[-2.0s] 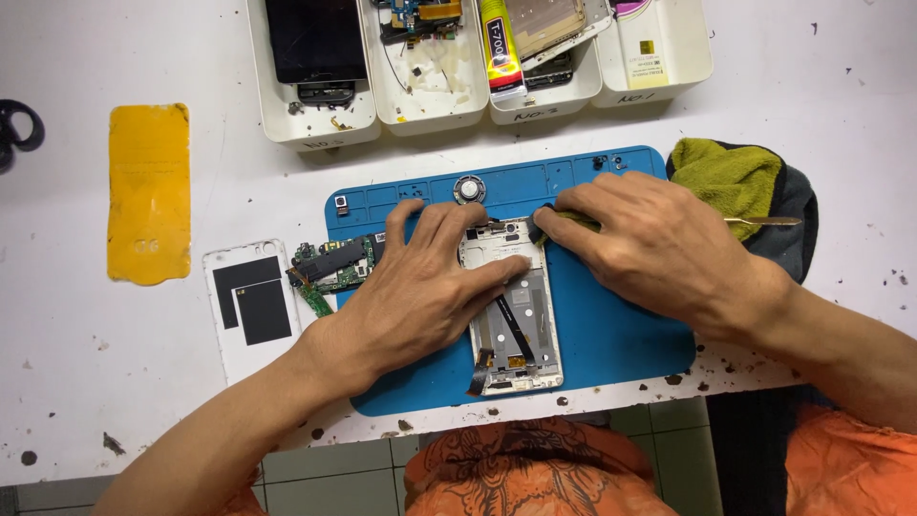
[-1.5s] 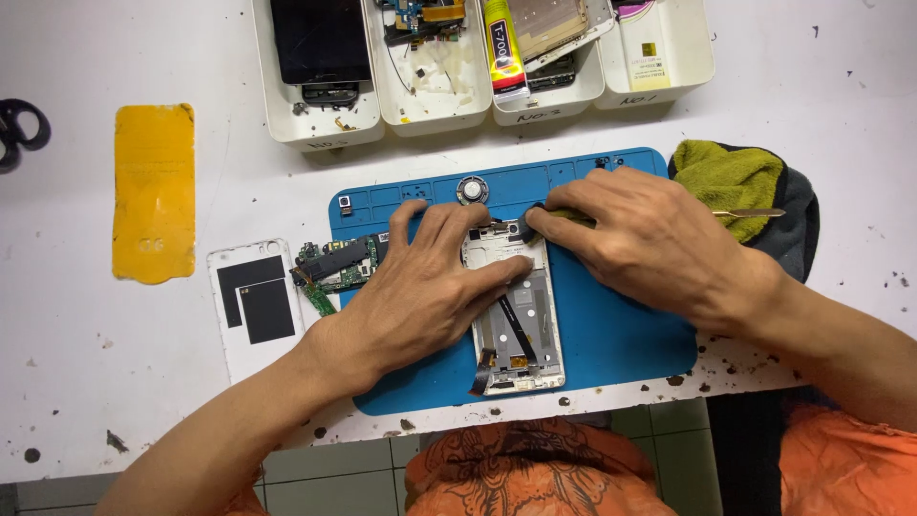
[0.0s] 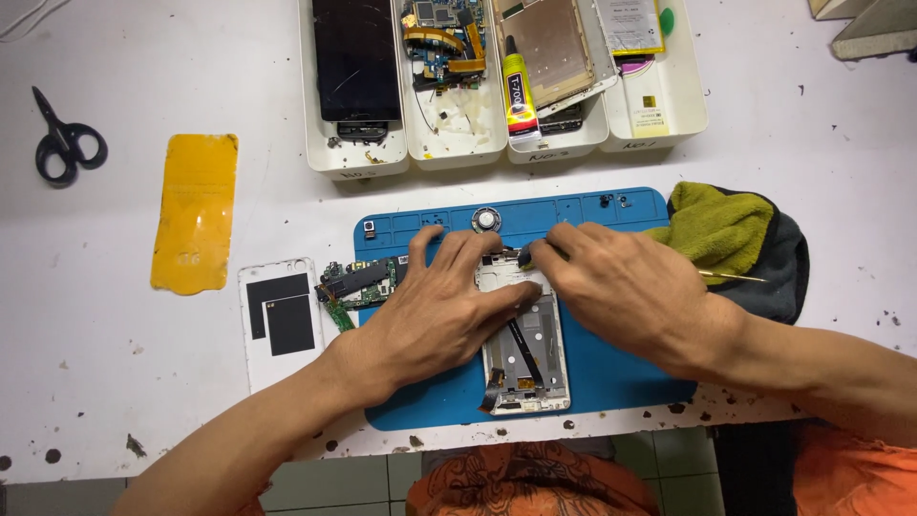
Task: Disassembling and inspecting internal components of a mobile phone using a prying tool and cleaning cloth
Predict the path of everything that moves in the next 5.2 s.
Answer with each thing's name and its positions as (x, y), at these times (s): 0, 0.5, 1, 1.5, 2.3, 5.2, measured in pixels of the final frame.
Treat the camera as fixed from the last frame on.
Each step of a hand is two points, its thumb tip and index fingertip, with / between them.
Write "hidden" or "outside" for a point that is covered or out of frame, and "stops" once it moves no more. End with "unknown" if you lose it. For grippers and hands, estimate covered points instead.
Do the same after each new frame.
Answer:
green and grey cleaning cloth: (731, 247) (731, 246) (726, 243) (727, 245) (734, 249) (815, 207)
metal prying tool: (696, 271) (708, 260) (715, 242) (715, 251) hidden hidden
left hand: (514, 308)/(532, 287) (513, 310)/(534, 288) (513, 310)/(535, 284) (515, 311)/(535, 285) (515, 309)/(535, 285) (422, 268)/(429, 236)
right hand: (570, 262)/(556, 264) (571, 261)/(554, 249) (586, 281)/(557, 264) (585, 293)/(559, 277) (573, 283)/(558, 267) (799, 217)/(785, 222)

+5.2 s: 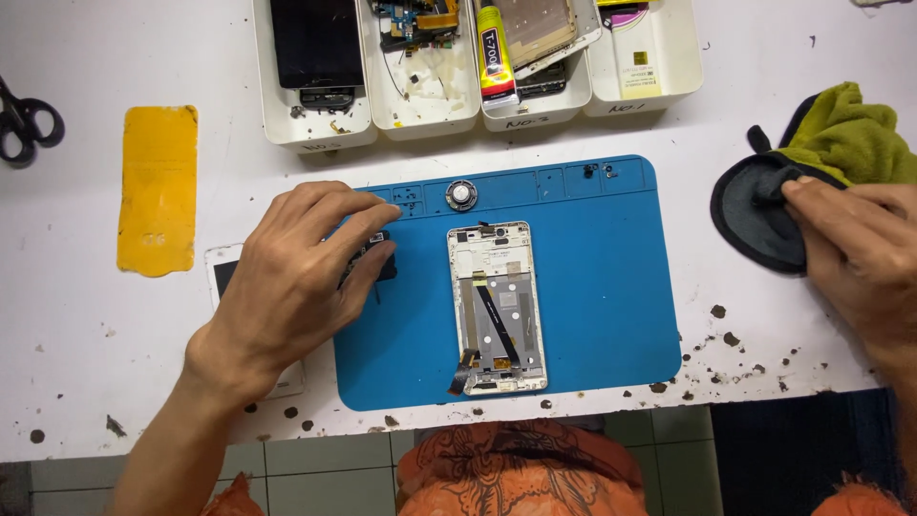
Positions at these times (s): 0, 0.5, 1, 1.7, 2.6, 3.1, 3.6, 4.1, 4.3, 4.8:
white phone frame with cracked screen: (497, 308) (497, 308) (497, 308) (497, 308) (499, 291) (508, 262) (509, 276) (504, 269) (505, 273) (505, 277)
metal prying tool: hidden (868, 262) (858, 330) (567, 198) (641, 253) stops
left hand: (389, 246)/(393, 211) (377, 248)/(377, 206) (474, 270)/(465, 211) (419, 307)/(462, 283) (460, 275)/(469, 276) (484, 255)/(498, 245) (487, 267)/(504, 253) (457, 247)/(482, 232) (454, 251)/(478, 243) (455, 253)/(475, 250)
right hand: (801, 185)/(785, 191) (872, 267)/(881, 272) (888, 344)/(878, 352) (569, 255)/(560, 200) (542, 223)/(521, 204) (501, 258)/(493, 276) (517, 252)/(502, 273) (535, 246)/(514, 266) (534, 244)/(514, 266) (543, 240)/(518, 262)

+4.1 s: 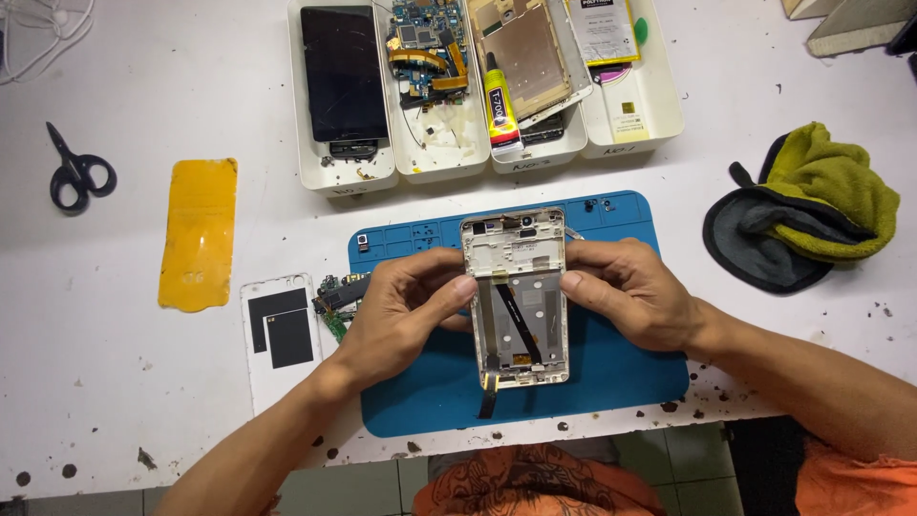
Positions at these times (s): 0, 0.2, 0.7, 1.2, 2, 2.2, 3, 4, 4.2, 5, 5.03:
white phone frame with cracked screen: (517, 298) (518, 302) (518, 305) (522, 312) (523, 312) (524, 311) (521, 318) (520, 332) stops
left hand: (475, 278)/(496, 265) (473, 283)/(493, 275) (473, 284)/(490, 281) (482, 292)/(499, 288) (483, 294)/(503, 288) (483, 294)/(503, 288) (470, 284)/(490, 279) (468, 301)/(492, 266) (466, 296)/(477, 255) (477, 272)/(489, 241) (478, 271)/(492, 238)
right hand: (544, 276)/(526, 295) (543, 275)/(525, 296) (551, 271)/(529, 292) (557, 268)/(530, 288) (564, 263)/(532, 283) (572, 261)/(537, 281) (575, 258)/(572, 307) (565, 277)/(556, 320) (565, 275)/(556, 320) (554, 280)/(550, 327) (553, 281)/(550, 329)

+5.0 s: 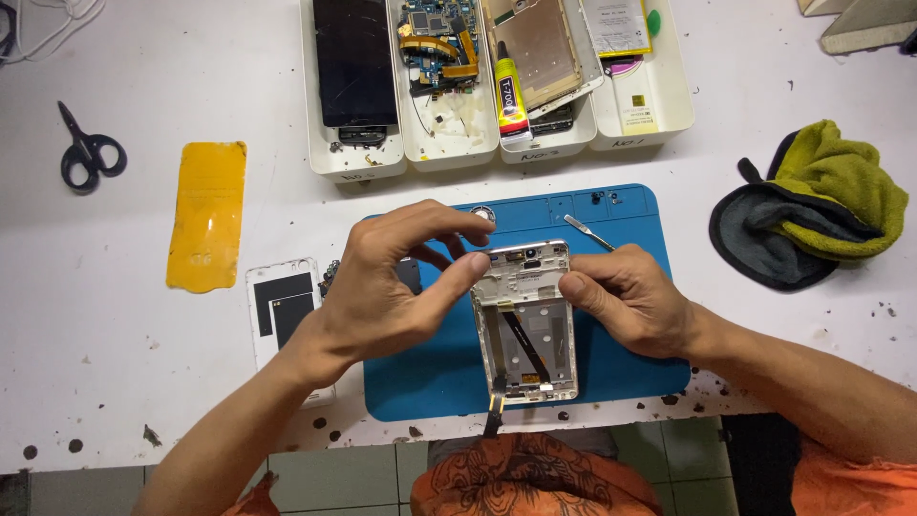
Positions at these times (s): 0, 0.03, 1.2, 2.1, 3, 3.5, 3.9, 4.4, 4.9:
white phone frame with cracked screen: (524, 322) (526, 323) (520, 320) (506, 309) (510, 291) (510, 287) (509, 289) (497, 275) (496, 277)
left hand: (486, 256)/(499, 226) (487, 256)/(502, 223) (474, 301)/(484, 307) (471, 292)/(486, 284) (496, 300)/(514, 275) (495, 296)/(516, 269) (499, 300)/(514, 276) (487, 286)/(500, 270) (488, 293)/(499, 271)
right hand: (561, 269)/(555, 316) (560, 269)/(555, 317) (573, 268)/(561, 313) (562, 263)/(561, 256) (527, 307)/(517, 302) (522, 317)/(507, 298) (516, 318)/(504, 295) (591, 222)/(578, 254) (516, 322)/(507, 311)

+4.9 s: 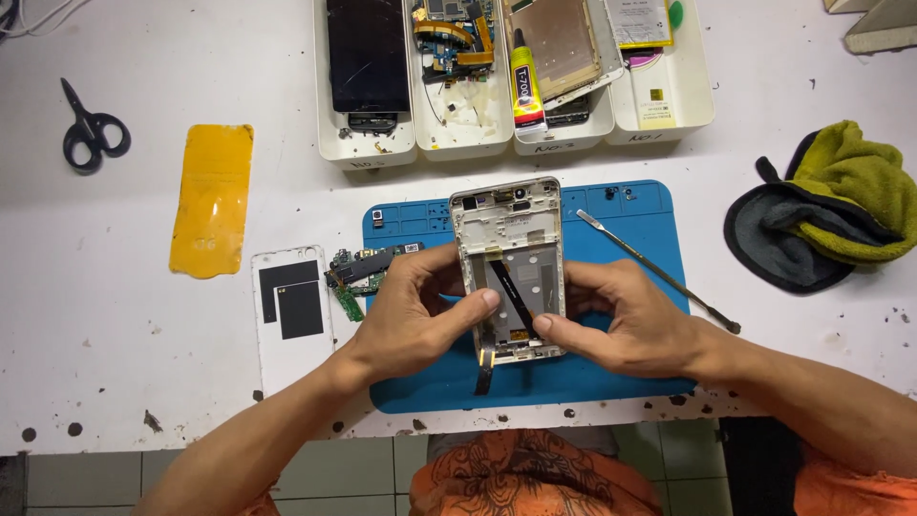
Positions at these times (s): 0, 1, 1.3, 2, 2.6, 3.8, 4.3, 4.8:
white phone frame with cracked screen: (510, 272) (523, 295) (531, 275) (562, 267) (556, 279) (532, 265) (476, 256) (475, 256)
left hand: (502, 289)/(513, 266) (492, 278)/(516, 263) (487, 287)/(498, 255) (438, 270)/(441, 208) (463, 248)/(500, 219) (464, 285)/(485, 216) (399, 263)/(420, 202) (407, 261)/(426, 205)
right hand: (529, 319)/(520, 308) (532, 309)/(519, 301) (564, 282)/(555, 278) (580, 273)/(564, 264) (585, 290)/(554, 274) (591, 262)/(568, 200) (904, 217)/(609, 162) outside/(650, 320)

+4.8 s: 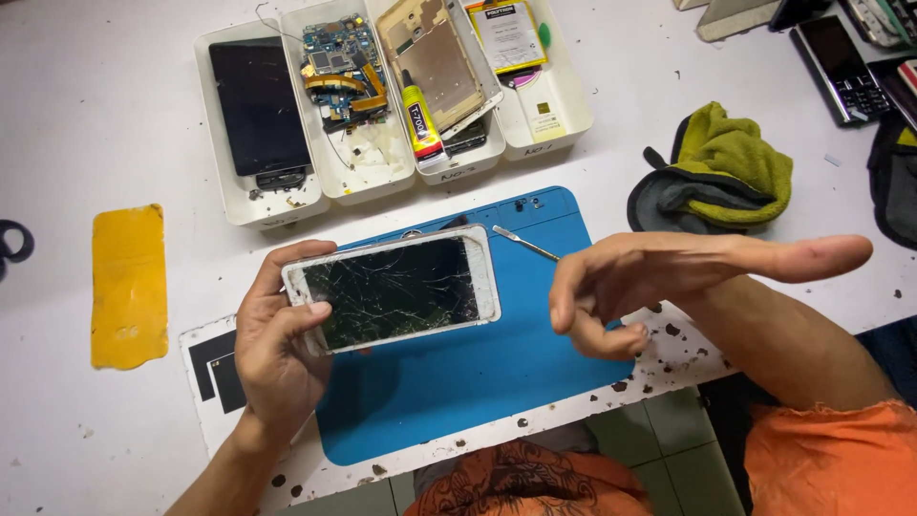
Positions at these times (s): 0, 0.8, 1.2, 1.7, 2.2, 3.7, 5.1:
white phone frame with cracked screen: (393, 290) (400, 289) (402, 286) (413, 283) (454, 289) (440, 303) (449, 290)
left hand: (324, 308)/(335, 250) (334, 306)/(342, 249) (337, 303)/(344, 248) (352, 302)/(354, 252) (393, 317)/(403, 290) (398, 333)/(406, 328) (391, 319)/(396, 313)
right hand: (772, 245)/(545, 323) (753, 355)/(713, 362) (735, 341)/(688, 354) (623, 289)/(607, 296) (505, 281)/(500, 265) (499, 301)/(507, 286) (523, 296)/(521, 284)

